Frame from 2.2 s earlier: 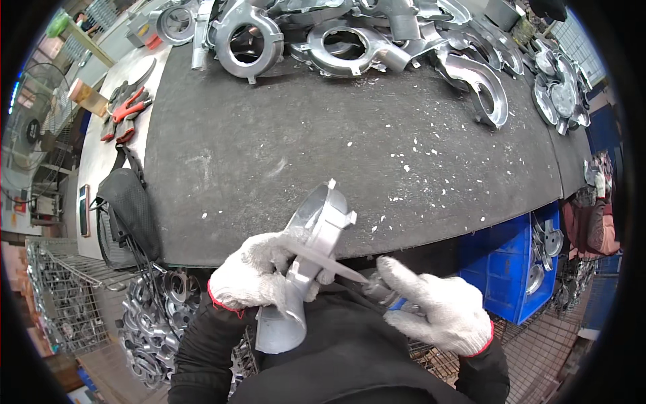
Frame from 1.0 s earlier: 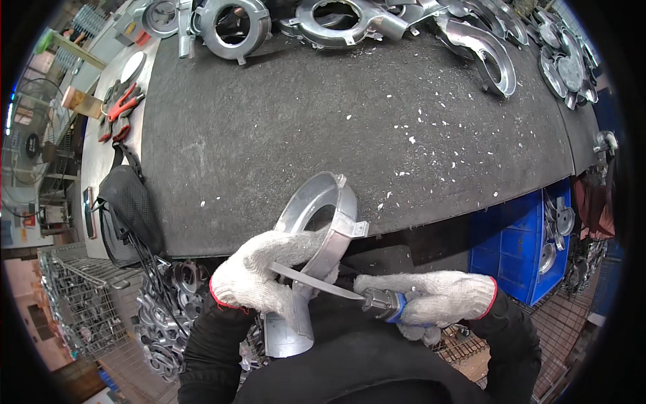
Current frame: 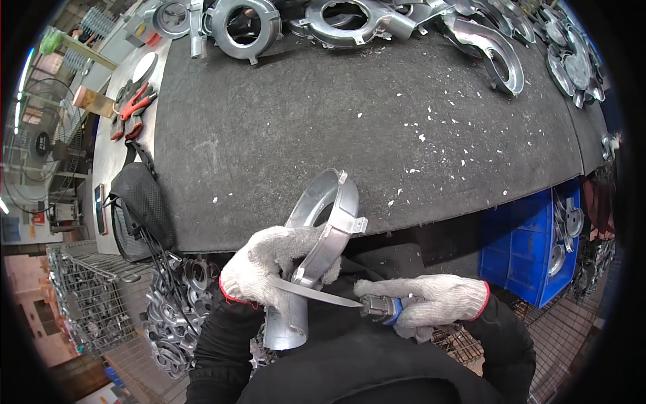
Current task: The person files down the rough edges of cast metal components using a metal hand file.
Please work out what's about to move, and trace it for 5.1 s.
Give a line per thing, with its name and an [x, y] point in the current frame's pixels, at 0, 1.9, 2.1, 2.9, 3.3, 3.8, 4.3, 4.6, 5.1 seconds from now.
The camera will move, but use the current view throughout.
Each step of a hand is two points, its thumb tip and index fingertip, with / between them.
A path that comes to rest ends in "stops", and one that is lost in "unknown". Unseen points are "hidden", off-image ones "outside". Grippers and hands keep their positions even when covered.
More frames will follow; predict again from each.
metal file with blue handle: [358, 305] [392, 142] [393, 138] [430, 206] [411, 235] [400, 250] [393, 256] [397, 254] [396, 264]
ring-shaped cast metal housing: [244, 24] [244, 24] [228, 24] [287, 176] [296, 176] [290, 174] [286, 177] [282, 177] [289, 178]
left hand: [317, 320]/[339, 239] [120, 217]/[90, 203] [269, 67]/[246, 28] [275, 138]/[258, 101] [268, 202]/[264, 166] [268, 209]/[260, 167] [273, 216]/[259, 179] [272, 213]/[258, 174] [288, 243]/[264, 171]
right hand: [400, 330]/[364, 291] [412, 206]/[417, 152] [405, 205]/[416, 146] [445, 263]/[448, 201] [440, 257]/[429, 217] [416, 297]/[428, 240] [400, 310]/[419, 258] [413, 304]/[422, 251] [416, 294]/[406, 247]

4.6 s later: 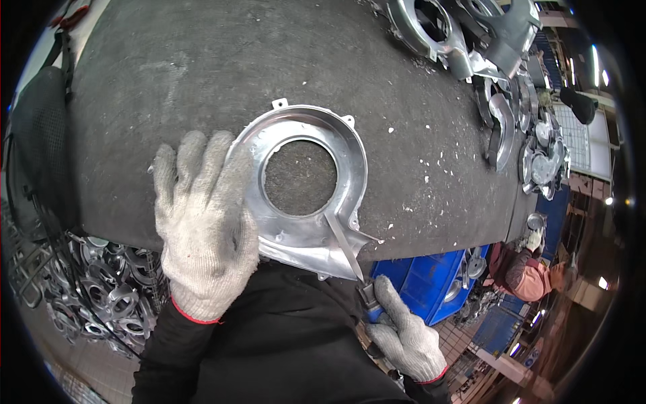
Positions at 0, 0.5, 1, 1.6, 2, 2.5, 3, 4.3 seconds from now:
metal file with blue handle: [361, 280] [362, 292] [355, 276] [330, 258] [338, 236] [357, 220] [344, 230] [379, 209]
ring-shaped cast metal housing: [301, 186] [311, 191] [308, 185] [316, 189] [314, 192] [317, 204] [316, 209] [372, 106]
left hand: [240, 213]/[240, 151] [252, 254]/[251, 150] [262, 265]/[248, 155] [256, 251]/[262, 168] [281, 251]/[287, 227] [343, 282]/[349, 262] [351, 277]/[336, 256] [437, 91]/[416, 52]
right hand: [374, 332]/[387, 283] [380, 325]/[376, 278] [380, 316]/[371, 268] [357, 307]/[354, 248] [364, 294]/[365, 231] [374, 280]/[382, 223] [373, 283]/[373, 225] [391, 258]/[413, 211]

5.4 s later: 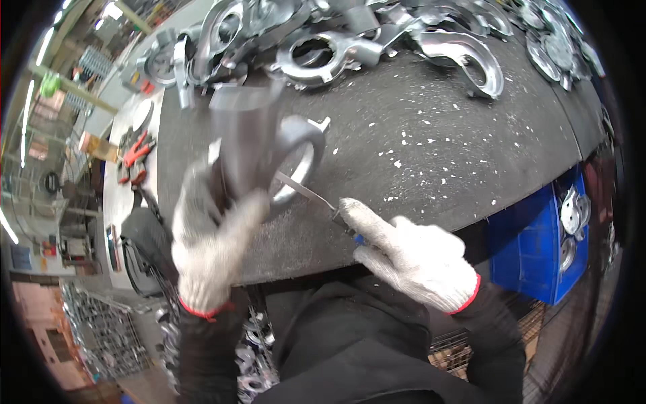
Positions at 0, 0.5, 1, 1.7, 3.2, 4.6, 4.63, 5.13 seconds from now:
metal file with blue handle: [332, 209] [339, 227] [323, 288] [417, 243] [374, 255] [408, 344] [410, 344] [415, 347]
ring-shaped cast metal housing: [271, 154] [272, 215] [272, 249] [304, 205] [316, 223] [333, 299] [334, 298] [330, 291]
left hand: [264, 202]/[233, 157] [271, 258]/[243, 236] [242, 262]/[242, 257] [278, 224]/[310, 193] [333, 306]/[324, 244] [307, 346]/[368, 325] [307, 343]/[368, 324] [319, 342]/[368, 311]
right hand: [369, 258]/[351, 208] [370, 265]/[355, 217] [358, 297]/[333, 278] [445, 299]/[447, 233] [412, 299]/[397, 237] [463, 320]/[441, 316] [460, 323]/[442, 315] [455, 346]/[441, 321]

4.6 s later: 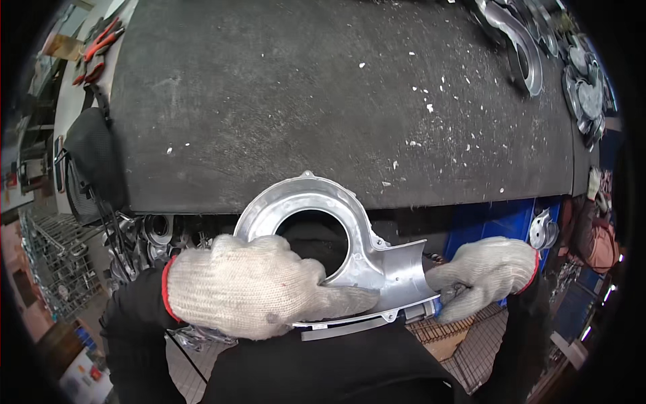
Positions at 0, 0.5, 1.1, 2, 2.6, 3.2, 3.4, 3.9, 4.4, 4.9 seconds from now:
metal file with blue handle: [392, 320] [399, 326] [370, 299] [392, 260] [379, 255] [380, 282] [394, 259] [388, 287] [392, 292] [437, 250]
ring-shaped cast metal housing: [325, 254] [327, 247] [319, 189] [322, 163] [310, 178] [328, 175] [335, 182] [336, 185] [345, 189] [337, 198]
left hand: [284, 308]/[361, 294] [300, 310]/[373, 283] [328, 310]/[331, 221] [346, 277]/[335, 228] [296, 283]/[308, 233] [322, 283]/[325, 237] [339, 298]/[338, 244] [337, 289]/[337, 243] [349, 287]/[343, 241] [334, 288]/[336, 265]
right hand: [450, 311]/[430, 295] [445, 336]/[427, 302] [388, 336]/[394, 268] [406, 313]/[415, 242] [404, 313]/[417, 239] [405, 330]/[415, 270] [409, 300]/[432, 247] [417, 337]/[417, 253] [413, 346]/[417, 267] [440, 303]/[480, 235]

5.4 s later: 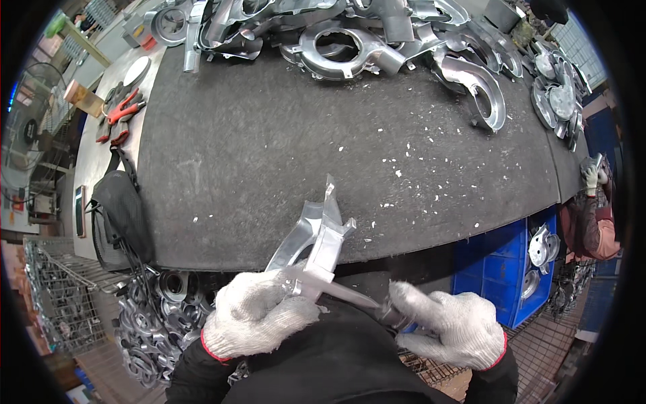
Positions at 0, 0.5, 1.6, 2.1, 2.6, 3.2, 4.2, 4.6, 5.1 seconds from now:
metal file with blue handle: [378, 306] [404, 272] [411, 295] [413, 328] [409, 357] [423, 328] [390, 286] [385, 290] [419, 288]
ring-shaped cast metal housing: [315, 244] [323, 222] [355, 234] [358, 268] [348, 283] [355, 266] [317, 213] [316, 210] [322, 225]
left hand: [314, 314]/[312, 285] [322, 309]/[335, 241] [352, 324]/[340, 290] [337, 342]/[370, 296] [326, 345]/[374, 318] [330, 382]/[366, 283] [366, 301]/[358, 248] [366, 302]/[351, 229] [333, 283]/[336, 221]
right hand: [399, 344]/[402, 287] [411, 327]/[430, 255] [428, 341]/[440, 277] [438, 346]/[422, 300] [443, 367]/[409, 340] [437, 355]/[422, 307] [399, 336]/[411, 270] [410, 337]/[418, 276] [421, 336]/[441, 268]

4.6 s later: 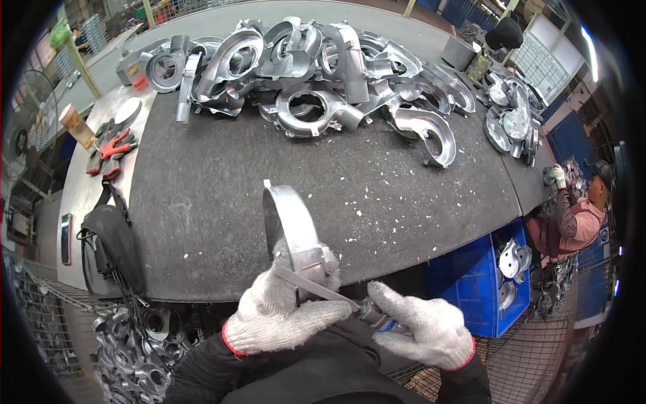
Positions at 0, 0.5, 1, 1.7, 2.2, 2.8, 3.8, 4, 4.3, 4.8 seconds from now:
metal file with blue handle: [355, 306] [383, 299] [362, 311] [357, 332] [374, 290] [363, 310] [355, 299] [356, 311] [357, 341] [357, 351]
ring-shaped cast metal housing: [295, 240] [299, 253] [307, 273] [312, 276] [309, 284] [308, 286] [301, 276] [300, 280] [296, 297] [294, 309]
left hand: [340, 309]/[322, 254] [311, 297]/[310, 250] [302, 324]/[301, 305] [319, 321]/[315, 290] [323, 318]/[315, 295] [318, 329]/[313, 300] [311, 322]/[309, 296] [304, 333]/[304, 299] [294, 349]/[324, 308] [290, 352]/[327, 329]
right hand: [384, 343]/[382, 292] [392, 337]/[399, 281] [384, 345]/[379, 288] [387, 359]/[368, 310] [387, 328]/[390, 274] [393, 336]/[373, 298] [373, 330]/[362, 283] [380, 336]/[364, 296] [388, 338]/[359, 325] [391, 350]/[366, 337]

